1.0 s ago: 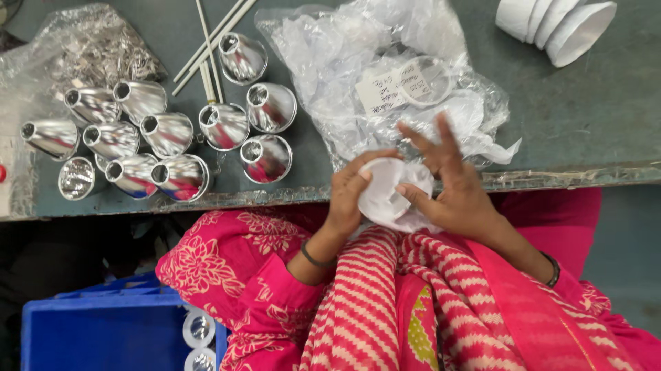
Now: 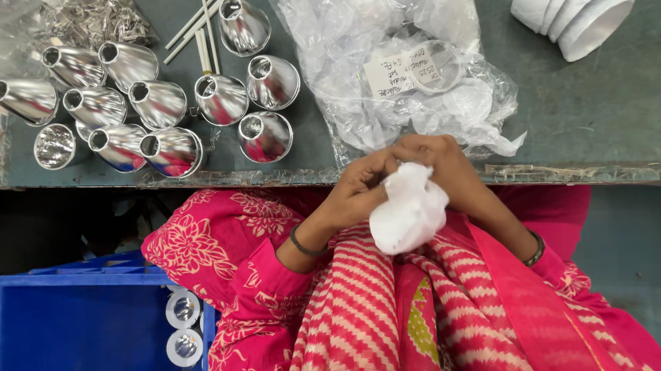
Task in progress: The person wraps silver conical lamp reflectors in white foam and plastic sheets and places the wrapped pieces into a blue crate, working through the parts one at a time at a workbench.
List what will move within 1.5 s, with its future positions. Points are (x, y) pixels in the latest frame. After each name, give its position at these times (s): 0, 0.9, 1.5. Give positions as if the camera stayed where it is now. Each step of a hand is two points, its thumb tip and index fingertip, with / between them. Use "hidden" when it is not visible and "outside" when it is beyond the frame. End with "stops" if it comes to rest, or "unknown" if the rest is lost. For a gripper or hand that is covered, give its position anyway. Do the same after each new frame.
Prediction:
white wrapping sheet: (408, 209) (395, 173) (342, 124)
left hand: (396, 180)/(395, 180) (402, 187)/(373, 164) (304, 141)/(284, 149)
right hand: (403, 159)/(398, 145) (421, 163)/(421, 149) (592, 87)/(598, 82)

